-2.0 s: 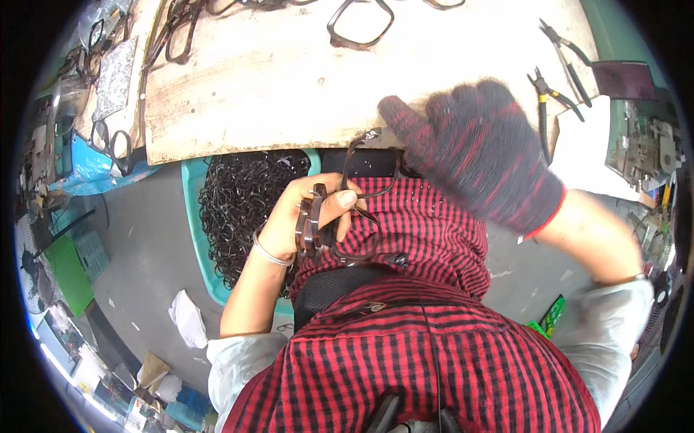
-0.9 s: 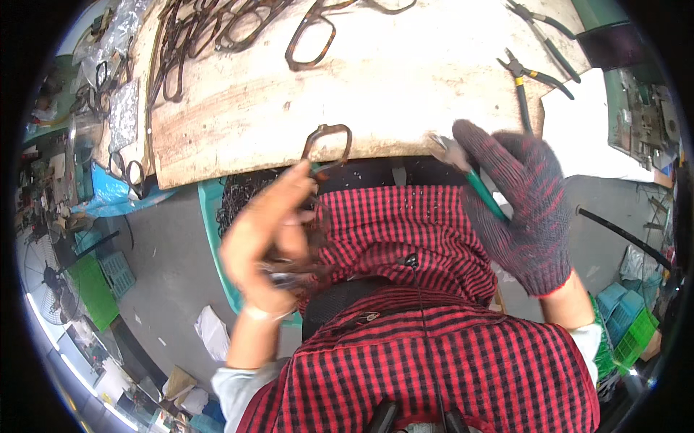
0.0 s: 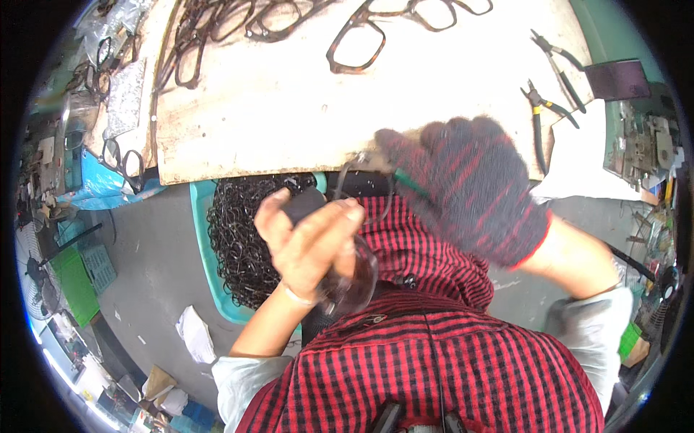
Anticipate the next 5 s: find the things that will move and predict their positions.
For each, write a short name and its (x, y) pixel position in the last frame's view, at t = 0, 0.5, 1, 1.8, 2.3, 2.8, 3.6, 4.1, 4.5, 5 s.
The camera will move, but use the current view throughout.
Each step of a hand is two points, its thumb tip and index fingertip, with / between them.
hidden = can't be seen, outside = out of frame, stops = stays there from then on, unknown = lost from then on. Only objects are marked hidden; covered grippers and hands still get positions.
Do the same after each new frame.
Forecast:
green-handled cutting pliers: (393, 171) (455, 226) (466, 170) (382, 145) (459, 215) (465, 223) (412, 167) (399, 166) (465, 223) (478, 213)
bunch of brown eyeglass frames: (349, 254) (325, 30) (355, 251) (364, 234) (259, 256) hidden hidden hidden hidden hidden
bunch of brown eyeglass frames: hidden hidden hidden hidden hidden hidden (370, 228) (379, 230) (335, 30) (351, 244)
tortoiseshell eyeglass frame: (369, 19) (369, 19) (369, 19) (369, 19) (369, 19) (369, 19) (369, 19) (369, 19) (369, 19) (354, 206)
left hand: (347, 225)/(354, 213) (311, 0)/outside (341, 239)/(330, 231) (353, 234)/(353, 228) (243, 267)/(235, 254) (264, 36)/(263, 21) (355, 238)/(372, 224) (365, 243)/(374, 227) outside (296, 231)/(328, 206)
right hand: (413, 188)/(390, 133) (446, 251)/(451, 188) (473, 195)/(467, 133) (417, 155)/(381, 109) (454, 235)/(457, 177) (494, 259)/(437, 210) (442, 184)/(415, 138) (437, 181)/(404, 140) (463, 265)/(446, 198) (476, 243)/(472, 177)

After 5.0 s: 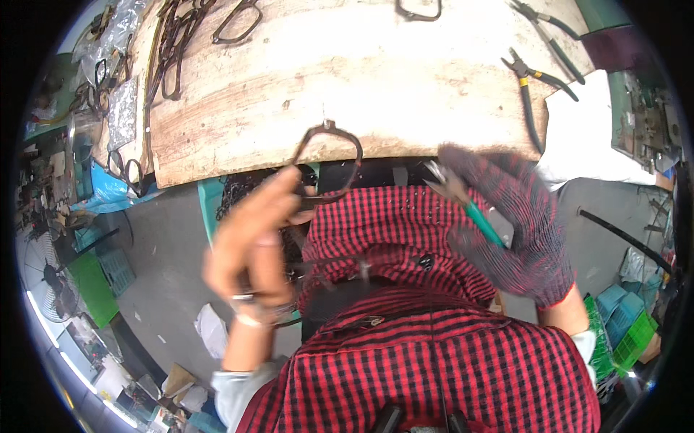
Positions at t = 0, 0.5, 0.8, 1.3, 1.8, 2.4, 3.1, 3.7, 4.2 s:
green-handled cutting pliers: (461, 197) (360, 143) (356, 146) (476, 212) (458, 179) (367, 134) (392, 148) (462, 177) (460, 185)
bunch of brown eyeglass frames: (314, 233) (344, 221) (350, 227) (416, 23) (338, 230) (334, 226) (345, 227) (231, 40) (198, 73)
tortoiseshell eyeglass frame: (320, 195) (343, 215) (347, 218) hidden hidden hidden hidden hidden hidden
brown eyeglass frame: (420, 9) (420, 9) (420, 9) (385, 111) (355, 201) (355, 209) (366, 205) hidden hidden
left hand: (259, 221)/(293, 196) (336, 225)/(344, 215) (341, 228)/(348, 219) outside (352, 199)/(356, 203) (348, 197)/(353, 211) (360, 181)/(367, 206) outside (204, 29)/(186, 33)
right hand: (463, 232)/(448, 157) (395, 131)/(347, 102) (401, 141)/(355, 107) (480, 251)/(443, 183) (466, 201)/(446, 132) (402, 133)/(345, 99) (440, 182)/(402, 116) (507, 179)/(439, 168) (447, 236)/(434, 155)

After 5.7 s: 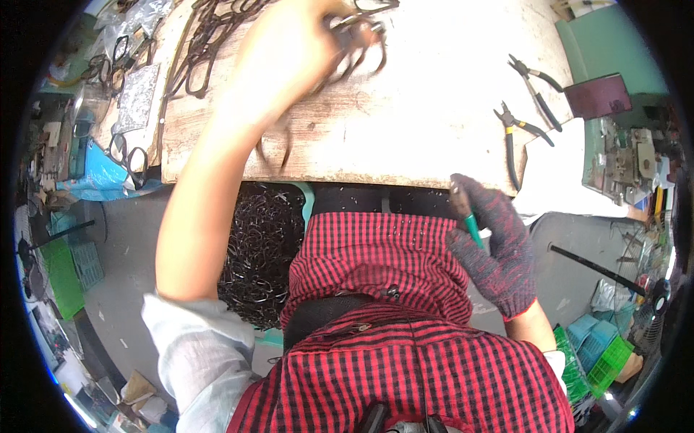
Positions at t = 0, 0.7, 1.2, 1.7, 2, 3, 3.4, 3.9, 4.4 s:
green-handled cutting pliers: (466, 213) (401, 176) (391, 175) (483, 211) (469, 221) (390, 169) (391, 176) (423, 234) (400, 261)
bunch of brown eyeglass frames: (338, 60) (342, 254) (342, 255) (363, 109) outside (333, 257) (335, 257) (227, 277) hidden
brown eyeglass frame: (374, 9) (369, 231) (368, 235) hidden hidden hidden hidden hidden hidden
left hand: (361, 27)/(342, 21) (359, 219)/(360, 230) (356, 222)/(359, 232) (394, 72)/(396, 69) outside (350, 219)/(384, 244) (356, 218)/(385, 246) (222, 277)/(220, 266) (198, 65)/(199, 48)
right hand: (451, 238)/(458, 180) (430, 190)/(405, 149) (423, 178)/(390, 146) (460, 230)/(472, 178) (447, 243)/(459, 187) (418, 177)/(388, 138) (414, 194)/(392, 150) (418, 251)/(413, 201) (397, 279)/(390, 226)

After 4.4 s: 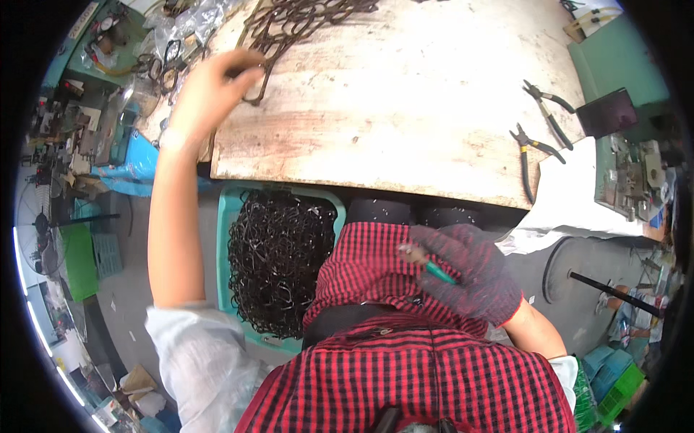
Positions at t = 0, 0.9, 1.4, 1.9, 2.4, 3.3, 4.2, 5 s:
green-handled cutting pliers: (426, 263) (454, 222) (410, 185) (438, 230) (477, 226) (413, 183) (482, 235) (412, 184)
bunch of brown eyeglass frames: hidden (377, 233) (385, 240) (372, 225) (286, 136) (376, 250) (306, 126) (375, 246)
brown eyeglass frame: hidden (304, 101) (304, 101) (304, 101) (322, 116) (389, 239) hidden hidden
left hand: (257, 75)/(258, 60) (368, 200)/(372, 213) (382, 218)/(387, 238) (370, 221)/(378, 220) (300, 136)/(296, 127) (385, 218)/(388, 240) (336, 99)/(330, 103) (382, 217)/(381, 235)
right hand: (422, 280)/(420, 231) (460, 242)/(452, 186) (439, 187)/(404, 156) (447, 244)/(437, 189) (472, 256)/(462, 211) (442, 186)/(413, 158) (474, 252)/(468, 204) (432, 187)/(408, 156)

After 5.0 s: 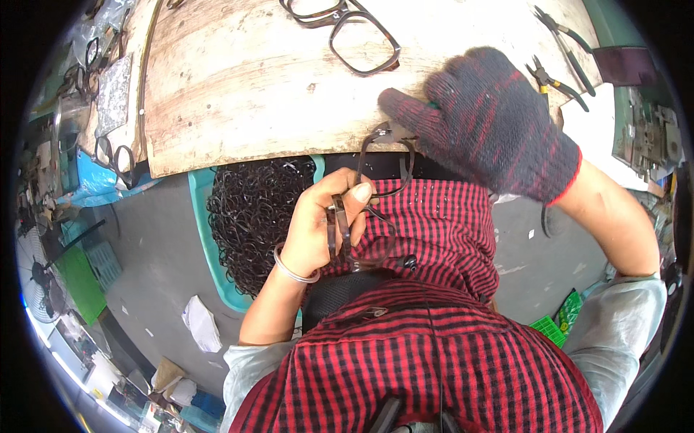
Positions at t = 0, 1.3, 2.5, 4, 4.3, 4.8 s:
green-handled cutting pliers: (403, 132) (406, 132) (453, 212) (400, 147) (489, 171) (477, 180)
bunch of brown eyeglass frames: (363, 216) (351, 213) (272, 41) (317, 236) outside (268, 23)
left hand: (367, 181)/(369, 199) (341, 202)/(347, 195) outside/(302, 4) (305, 202)/(304, 164) outside outside
right hand: (431, 134)/(395, 96) (437, 159)/(407, 99) (451, 237)/(452, 174) (426, 168)/(415, 103) (478, 203)/(486, 130) (471, 209)/(474, 141)

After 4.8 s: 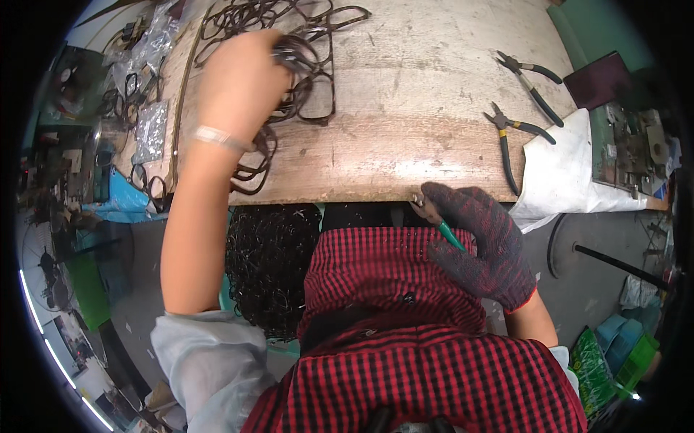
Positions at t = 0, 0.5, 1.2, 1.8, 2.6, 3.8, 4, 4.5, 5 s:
green-handled cutting pliers: (437, 222) (378, 191) (371, 197) (440, 225) (473, 241) (392, 218) (486, 208) (437, 240) (387, 182)
bunch of brown eyeglass frames: (276, 97) (324, 258) (319, 261) (257, 290) hidden hidden hidden hidden hidden
tortoiseshell eyeglass frame: (318, 74) (318, 74) (318, 74) (318, 74) (338, 124) (362, 250) (351, 71) (319, 140) (339, 254)
brown eyeglass frame: hidden hidden hidden hidden hidden hidden hidden (324, 92) (365, 235)
left hand: (273, 65)/(273, 43) (349, 226)/(353, 242) (349, 228)/(352, 243) (258, 286)/(250, 276) (326, 127)/(329, 142) (363, 228)/(367, 239) (353, 67)/(346, 59) (321, 114)/(326, 88) (355, 218)/(360, 239)
right hand: (434, 247)/(433, 189) (405, 205)/(377, 161) (397, 219)/(374, 163) (434, 258)/(429, 202) (444, 277)/(449, 206) (414, 242)/(396, 186) (476, 255)/(434, 189) (435, 274)/(422, 219) (415, 190)/(381, 154)

